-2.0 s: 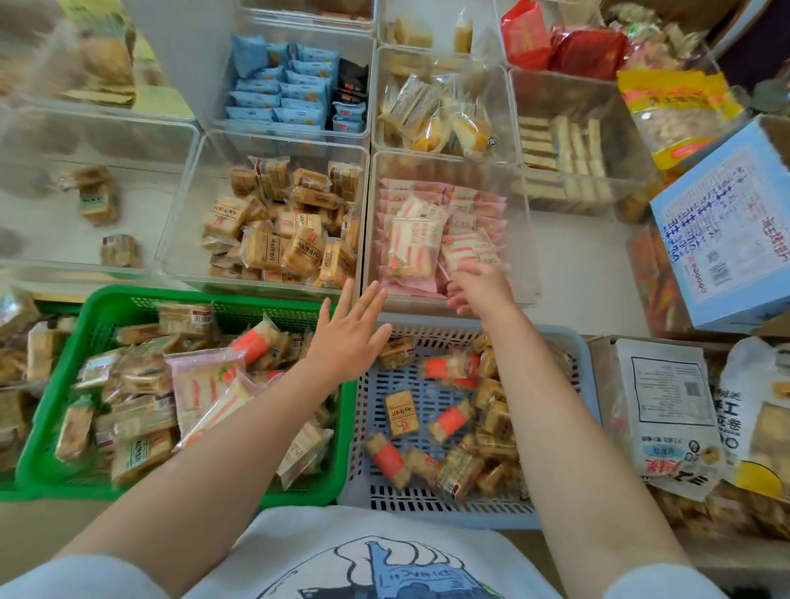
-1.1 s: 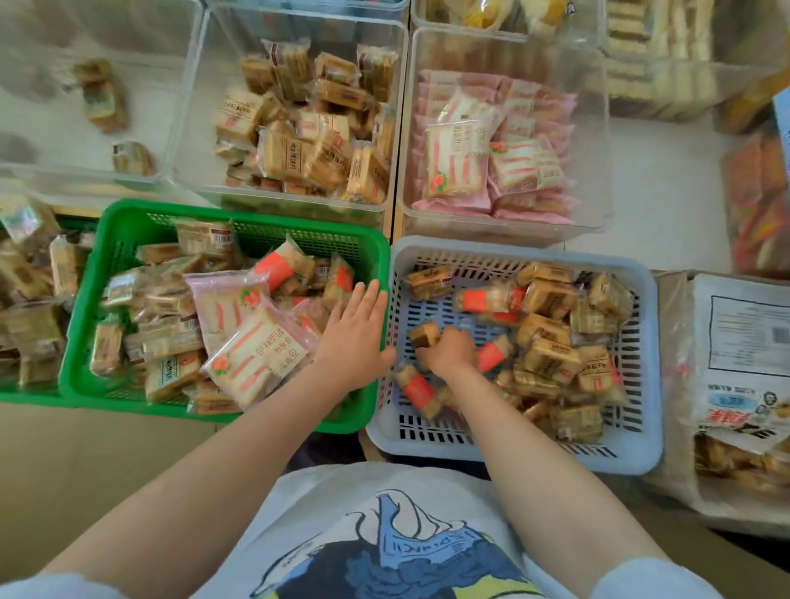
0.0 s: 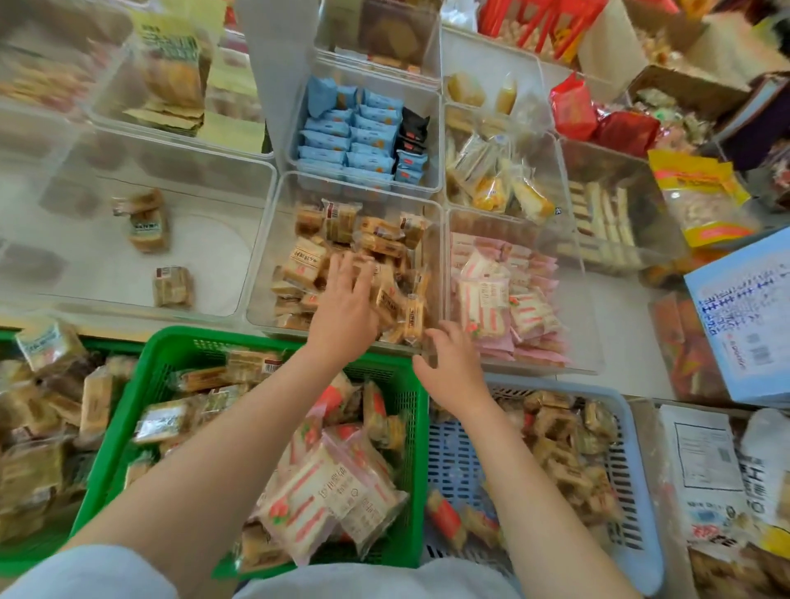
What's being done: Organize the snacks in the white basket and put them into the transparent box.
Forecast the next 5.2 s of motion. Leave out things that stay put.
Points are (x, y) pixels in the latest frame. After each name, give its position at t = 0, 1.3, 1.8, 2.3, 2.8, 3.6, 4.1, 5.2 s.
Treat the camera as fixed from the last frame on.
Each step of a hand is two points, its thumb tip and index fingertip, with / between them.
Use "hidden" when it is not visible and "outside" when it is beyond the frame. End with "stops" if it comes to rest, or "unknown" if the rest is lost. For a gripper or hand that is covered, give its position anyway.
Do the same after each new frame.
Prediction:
wrapped brown toast snack: (563, 467) (561, 453) (377, 333) (351, 293) stops
wrapped brown toast snack: (560, 463) (560, 463) (560, 463) (560, 463) (550, 459) (484, 404) (292, 279) (293, 300)
left hand: (370, 306)/(368, 263) (559, 455)/(543, 429) (374, 341)/(367, 338) (358, 343)/(349, 320) (504, 447)/(508, 451) (497, 430)/(483, 369) (319, 320)/(299, 279) (510, 425)/(504, 363)
right hand: (415, 353)/(426, 329) (591, 443)/(596, 425) (447, 354)/(450, 327) (469, 384)/(464, 365) (556, 458)/(560, 440) (498, 377)/(504, 366) (396, 362)/(401, 329) (564, 430)/(568, 414)

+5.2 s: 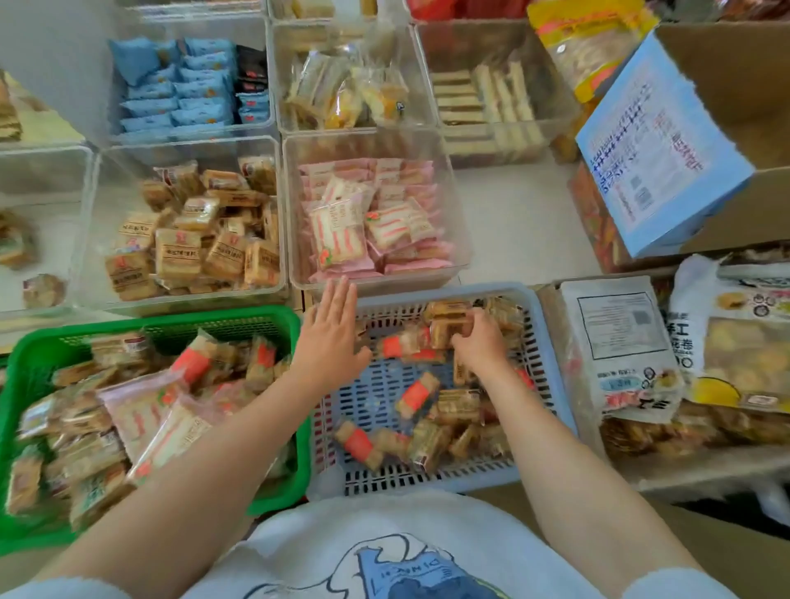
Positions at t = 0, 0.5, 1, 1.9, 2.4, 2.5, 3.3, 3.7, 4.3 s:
wrapped brown toast snack: (449, 331) (435, 342) (441, 362) (198, 266) (156, 202) (156, 204) stops
wrapped brown toast snack: (448, 309) (448, 309) (448, 309) (448, 309) (448, 309) (448, 309) (443, 313) (441, 315) (392, 314)
left hand: (370, 340)/(350, 281) (366, 345)/(351, 280) (355, 350)/(350, 282) (195, 282)/(179, 233) (158, 229)/(161, 207) (156, 229)/(161, 209) (319, 309)/(308, 267) (367, 321)/(347, 268) (368, 340)/(355, 264)
right hand: (458, 334)/(465, 318) (435, 355)/(441, 333) (432, 362)/(438, 343) (192, 225)/(204, 231) (173, 282)/(164, 258) (181, 271)/(170, 248) (408, 318)/(413, 301) (459, 331)/(449, 297) (393, 289)/(389, 298)

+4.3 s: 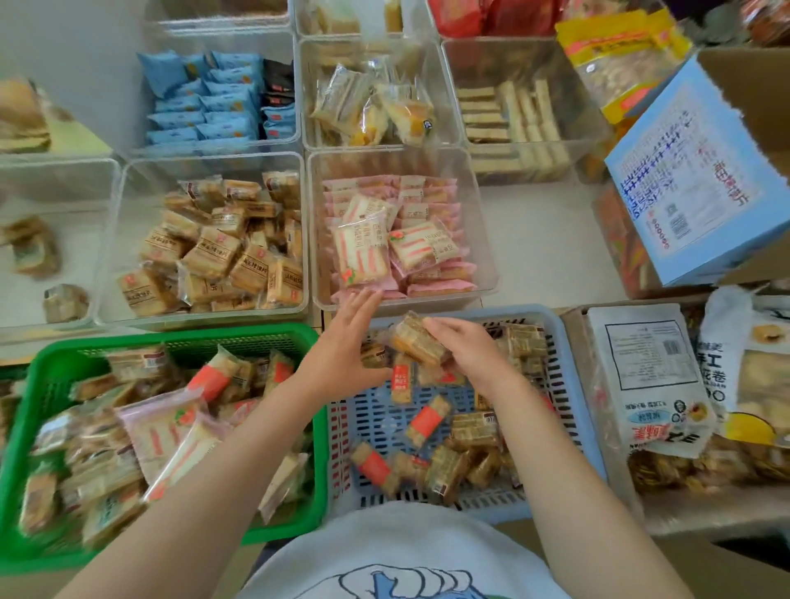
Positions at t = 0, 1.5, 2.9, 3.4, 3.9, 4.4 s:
wrapped brown toast snack: (418, 340) (220, 299) stops
wrapped brown toast snack: (446, 473) hidden (328, 359) (274, 259) (269, 235) (270, 227)
left hand: (393, 366)/(381, 288) (251, 324)/(228, 312) (292, 360)/(287, 340) (204, 273)/(195, 245) (234, 325)/(236, 283) (312, 392)/(309, 345)
right hand: (421, 315)/(414, 323) (339, 324)/(336, 304) (333, 356)/(324, 352) (255, 280)/(270, 258) (246, 257)/(256, 256) (370, 342)/(364, 342)

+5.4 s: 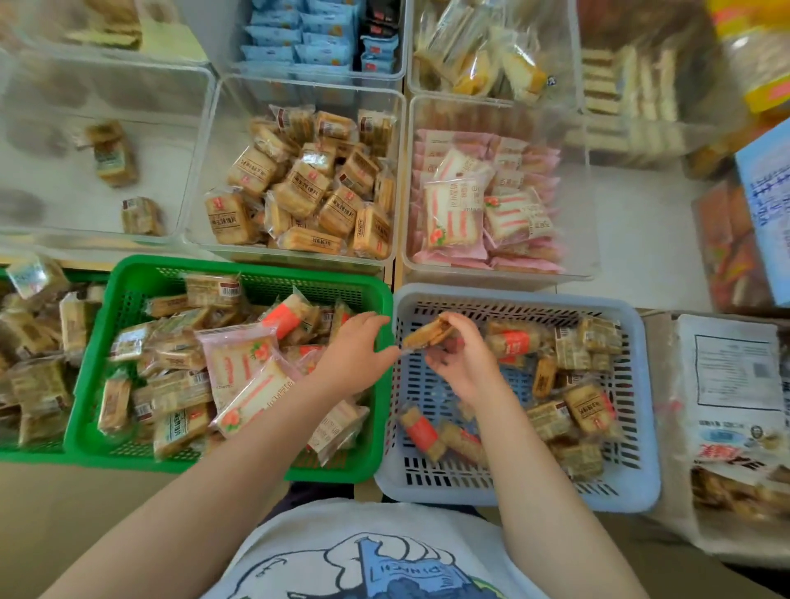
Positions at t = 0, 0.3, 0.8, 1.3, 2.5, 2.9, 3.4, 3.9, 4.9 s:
wrapped brown toast snack: (427, 333) (421, 308) (343, 209) (297, 154) (312, 145) stops
wrapped brown toast snack: (549, 420) hidden hidden hidden (547, 400) (470, 325) (211, 213) (243, 219) (243, 219)
wrapped brown toast snack: (590, 408) (590, 408) (590, 408) (590, 408) (590, 408) (590, 408) (590, 408) (590, 408) (577, 391)
left hand: (399, 343)/(387, 309) (406, 300)/(409, 271) (316, 188)/(297, 160) (295, 219)/(278, 179) (499, 399)/(502, 384) (476, 344)/(471, 291) (224, 226)/(206, 200) (250, 271)/(245, 236) (551, 384)/(548, 360)
right hand: (446, 319)/(440, 320) (435, 283)/(407, 270) (333, 235)/(350, 194) (298, 164)/(311, 148) (531, 393)/(533, 393) (489, 311)/(454, 324) (319, 275)/(320, 224) (324, 298)/(328, 237) (571, 409)/(597, 387)

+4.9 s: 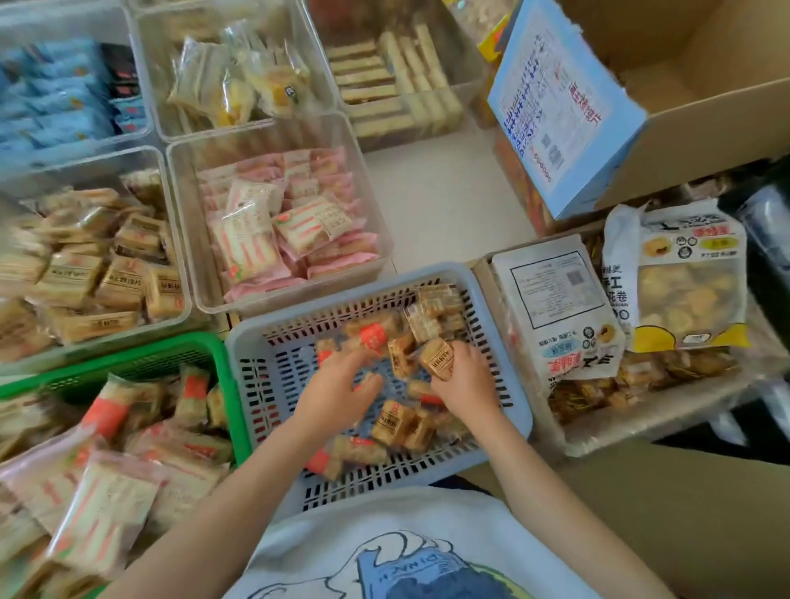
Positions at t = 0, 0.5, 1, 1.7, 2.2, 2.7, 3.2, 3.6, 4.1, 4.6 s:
wrapped brown toast snack: (436, 358) (242, 350) outside (17, 271) stops
wrapped brown toast snack: hidden hidden hidden hidden hidden (405, 312) (231, 358) outside (72, 255) (80, 265)
left hand: (380, 369)/(379, 345) (235, 370)/(216, 329) outside (97, 341)/(83, 307) (357, 327)/(343, 272) (357, 330)/(341, 267) (219, 387)/(207, 326) outside (80, 291)/(54, 251) (133, 371)/(113, 320)
right hand: (430, 378)/(449, 347) (251, 367)/(237, 308) (142, 361)/(145, 313) (181, 357)/(177, 330) (435, 317)/(446, 283) (406, 316)/(400, 324) (198, 328)/(208, 354) (129, 370)/(132, 315) (140, 374)/(137, 314) (164, 367)/(171, 334)

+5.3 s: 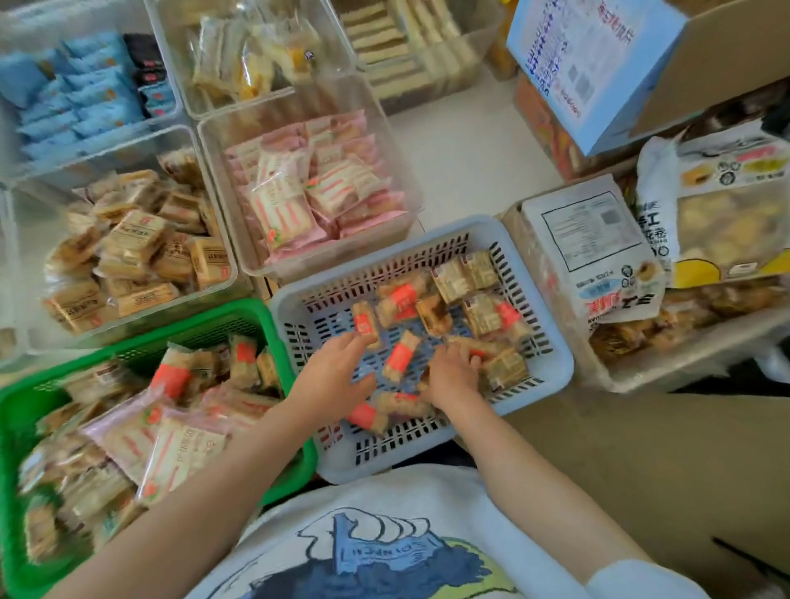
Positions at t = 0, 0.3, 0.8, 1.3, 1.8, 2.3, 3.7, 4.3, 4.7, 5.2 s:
wrapped brown toast snack: (431, 380) (404, 317) (222, 304) (176, 187) (175, 193) (175, 193) (175, 193) hidden hidden hidden
wrapped brown toast snack: (504, 368) (504, 368) hidden hidden hidden (509, 354) (169, 295) (190, 208) stops
left hand: (376, 368)/(374, 330) (377, 322)/(369, 311) (189, 299)/(191, 289) (184, 315)/(139, 272) (220, 315)/(216, 293) (398, 350)/(399, 342) (85, 284)/(90, 272) (153, 318)/(129, 275) (275, 352)/(276, 323) (351, 381)/(348, 359)
right hand: (419, 391)/(442, 344) (390, 338)/(408, 289) (214, 286)/(216, 270) (166, 184)/(184, 191) (302, 250)/(293, 255) (477, 365)/(498, 340) (143, 324)/(152, 283) (183, 242)/(197, 224) (357, 291)/(356, 299) (436, 394)/(462, 358)

